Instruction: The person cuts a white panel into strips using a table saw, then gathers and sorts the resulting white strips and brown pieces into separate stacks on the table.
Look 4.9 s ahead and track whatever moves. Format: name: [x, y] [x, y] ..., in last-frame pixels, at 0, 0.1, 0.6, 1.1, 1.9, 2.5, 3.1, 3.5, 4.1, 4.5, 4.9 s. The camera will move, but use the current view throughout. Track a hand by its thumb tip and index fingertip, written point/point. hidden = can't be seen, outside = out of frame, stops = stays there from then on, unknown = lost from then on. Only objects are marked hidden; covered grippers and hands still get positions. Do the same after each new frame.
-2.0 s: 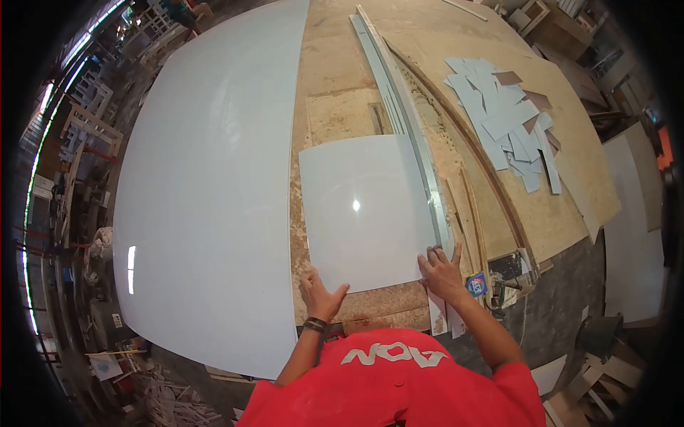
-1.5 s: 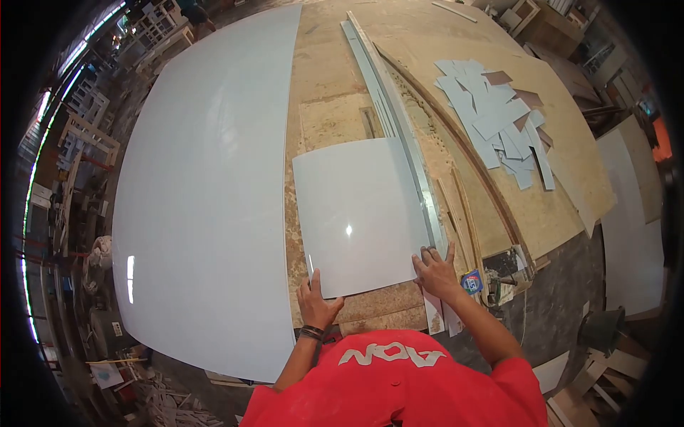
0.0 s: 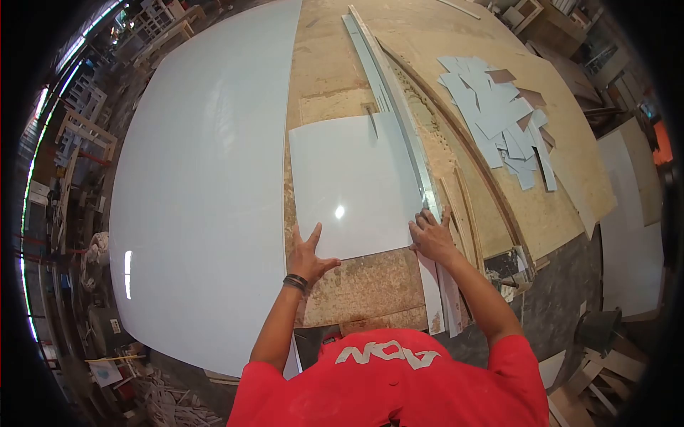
glossy white panel with brown back: [353, 185] [352, 180] [349, 169] [346, 157] [341, 132] [335, 123] [334, 107] [329, 101] [328, 91] [326, 72] [267, 45]
white strip with brown back: hidden hidden hidden hidden hidden hidden [377, 101] [374, 95] [372, 87] stops
left hand: [334, 262]/[317, 223] [335, 260]/[317, 217] [334, 248]/[316, 207] [331, 231]/[314, 191] [325, 201]/[310, 165] [324, 187]/[309, 153] [319, 164]/[306, 134] [320, 156]/[305, 126] [314, 139]/[296, 120] [301, 121]/[301, 108] [230, 85]/[230, 86]
right hand: [413, 247]/[413, 224] [411, 241]/[411, 218] [413, 230]/[416, 208] [409, 212]/[414, 191] [407, 183]/[409, 165] [404, 168]/[406, 152] [398, 146]/[399, 131] [396, 138]/[397, 122] [392, 127]/[393, 113] stops

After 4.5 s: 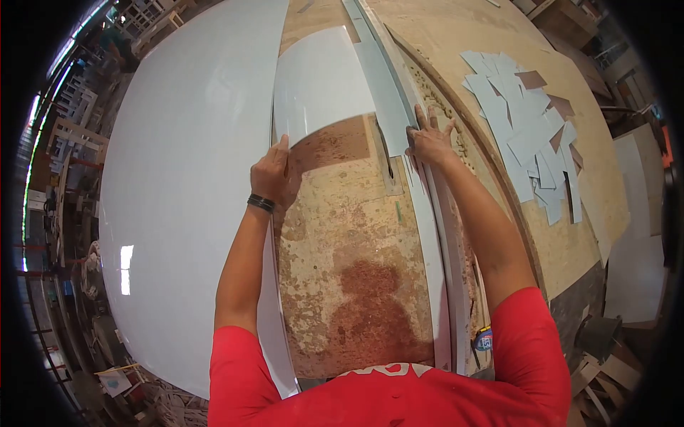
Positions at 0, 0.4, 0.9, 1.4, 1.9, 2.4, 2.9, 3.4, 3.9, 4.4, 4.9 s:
glossy white panel with brown back: [321, 81] [221, 56] [135, 263] [136, 293] [194, 319] outside [264, 376] [356, 331] [388, 315] [389, 317] [388, 307]
white strip with brown back: [385, 96] [384, 95] [372, 69] [365, 44] [520, 45] hidden hidden hidden hidden hidden hidden
left hand: [289, 153]/[287, 135] [172, 134]/[175, 131] [146, 355]/[136, 354] [149, 389]/[148, 386] [156, 396]/[146, 387] [124, 415]/[116, 422] [200, 386]/[203, 362] [317, 371]/[305, 350] [352, 372]/[340, 349] [367, 372]/[343, 352] [364, 364]/[341, 345]
right hand: [410, 153]/[411, 134] [410, 153]/[411, 133] [397, 114]/[400, 97] [367, 82]/[380, 76] [531, 102]/[537, 101] [345, 324]/[333, 301] [378, 363]/[365, 336] [419, 389]/[419, 368] [432, 374]/[430, 371] [434, 382]/[437, 368] [435, 370]/[437, 356]

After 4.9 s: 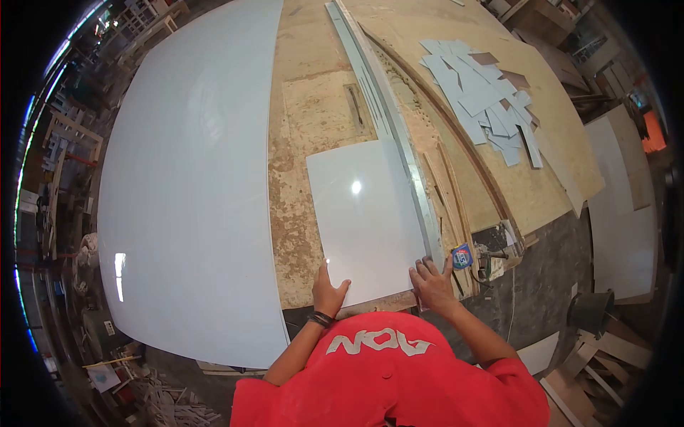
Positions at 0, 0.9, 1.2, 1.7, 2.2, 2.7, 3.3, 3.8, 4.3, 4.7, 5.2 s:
glossy white panel with brown back: [363, 219] [352, 173] [350, 158] [350, 154] [345, 152] [342, 136] [334, 111] [325, 92] [320, 79] [294, 94] [257, 169]
white strip with brown back: hidden hidden hidden hidden hidden hidden hidden [361, 88] [356, 76] [351, 63] [343, 47]
left hand: [346, 282]/[323, 261] [336, 228]/[313, 207] [342, 219]/[324, 194] [348, 230]/[331, 197] [346, 228]/[332, 196] [339, 203]/[326, 174] [331, 170]/[320, 145] [324, 141]/[314, 120] [322, 125]/[311, 105] [287, 143]/[278, 119] [232, 226]/[216, 207]
right hand: [416, 287]/[414, 269] [406, 239]/[406, 219] [401, 221]/[402, 203] [405, 214]/[405, 195] [408, 204]/[403, 190] [406, 188]/[398, 168] [395, 148]/[391, 140] [387, 129]/[383, 115] [379, 115]/[379, 102] [374, 96]/[377, 87] [349, 69]/[356, 62]

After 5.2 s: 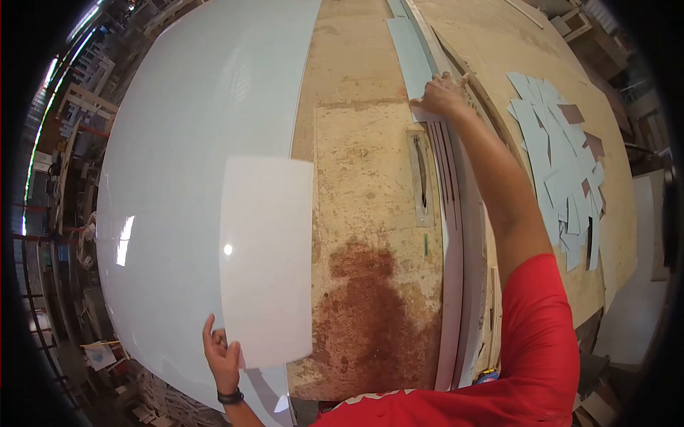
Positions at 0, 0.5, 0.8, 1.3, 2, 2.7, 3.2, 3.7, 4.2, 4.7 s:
glossy white panel with brown back: [267, 259] [281, 286] [285, 289] [287, 294] [305, 326] [401, 349] [417, 345] [419, 330] [421, 305] [421, 280]
white strip with brown back: [411, 64] [414, 61] [411, 60] [413, 60] [590, 120] [573, 154] stops
left hand: [235, 346]/[213, 316] [257, 363]/[248, 343] [261, 363]/[253, 344] [264, 367]/[256, 349] [286, 390]/[275, 364] [365, 399]/[362, 382] [388, 387]/[377, 364] [394, 378]/[379, 354] [394, 352]/[377, 328] [395, 352]/[385, 322]
right hand: [419, 105]/[428, 94] [432, 113]/[430, 98] [436, 121]/[426, 103] [420, 118]/[420, 109] [619, 236]/[629, 220] [431, 396]/[440, 382] [432, 411]/[442, 394] [438, 396]/[445, 378] [441, 377]/[449, 355] [445, 355]/[454, 331]

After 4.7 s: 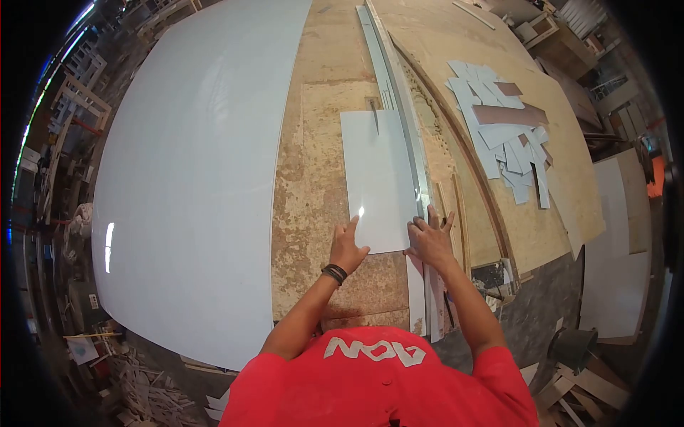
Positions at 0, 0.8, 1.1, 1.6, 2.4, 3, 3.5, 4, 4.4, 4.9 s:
glossy white panel with brown back: [377, 179] [370, 134] [362, 117] [357, 98] [338, 88] [287, 157] [290, 178] [340, 216] [394, 242] [400, 245]
white strip with brown back: hidden hidden [386, 121] [382, 105] [380, 94] [374, 69] [441, 40] [493, 105] stops
left hand: [365, 248]/[354, 218] [357, 195]/[355, 170] [355, 172]/[353, 149] [350, 146]/[349, 128] [328, 130]/[327, 118] [296, 229]/[284, 200] [290, 237]/[277, 218] [339, 296]/[336, 275] [376, 312]/[374, 289] [391, 303]/[382, 272]
right hand: [409, 252]/[412, 227] [403, 197]/[406, 175] [400, 176]/[402, 156] [396, 151]/[398, 131] [393, 133]/[396, 120] [386, 103]/[389, 92] [470, 63]/[472, 64] [446, 235]/[438, 240] [412, 297]/[416, 284] [414, 322]/[418, 303]

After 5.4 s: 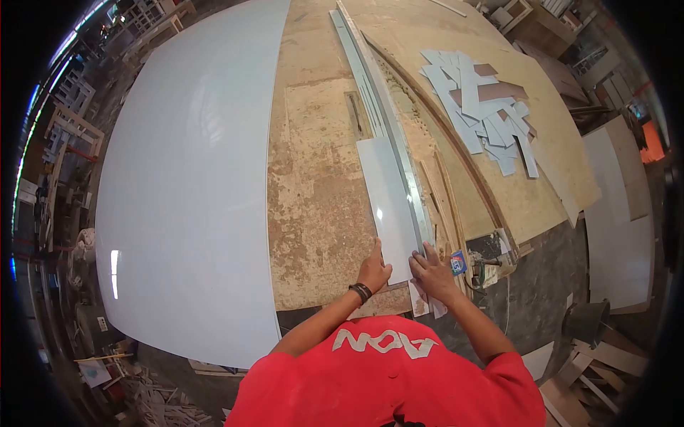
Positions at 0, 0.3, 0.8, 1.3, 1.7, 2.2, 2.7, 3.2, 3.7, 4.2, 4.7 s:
glossy white panel with brown back: [387, 208] [386, 198] [382, 187] [376, 161] [368, 138] [356, 114] [346, 97] [344, 87] stops
white strip with brown back: hidden hidden hidden hidden hidden [365, 110] [359, 92] [357, 82] [353, 71] [359, 40] [477, 35]
left hand: [387, 266]/[375, 238] [387, 255]/[372, 228] [385, 241]/[369, 216] [330, 210]/[322, 202] [293, 212]/[286, 200] stops
right hand: [414, 281]/[412, 260] [409, 269]/[408, 246] [407, 258]/[406, 236] [400, 228]/[400, 206] [392, 197]/[394, 179] [384, 164]/[386, 151] [377, 140]/[379, 128] [374, 126]/[375, 112] [369, 110]/[371, 101] [367, 58]/[368, 59] [496, 75]/[502, 67]

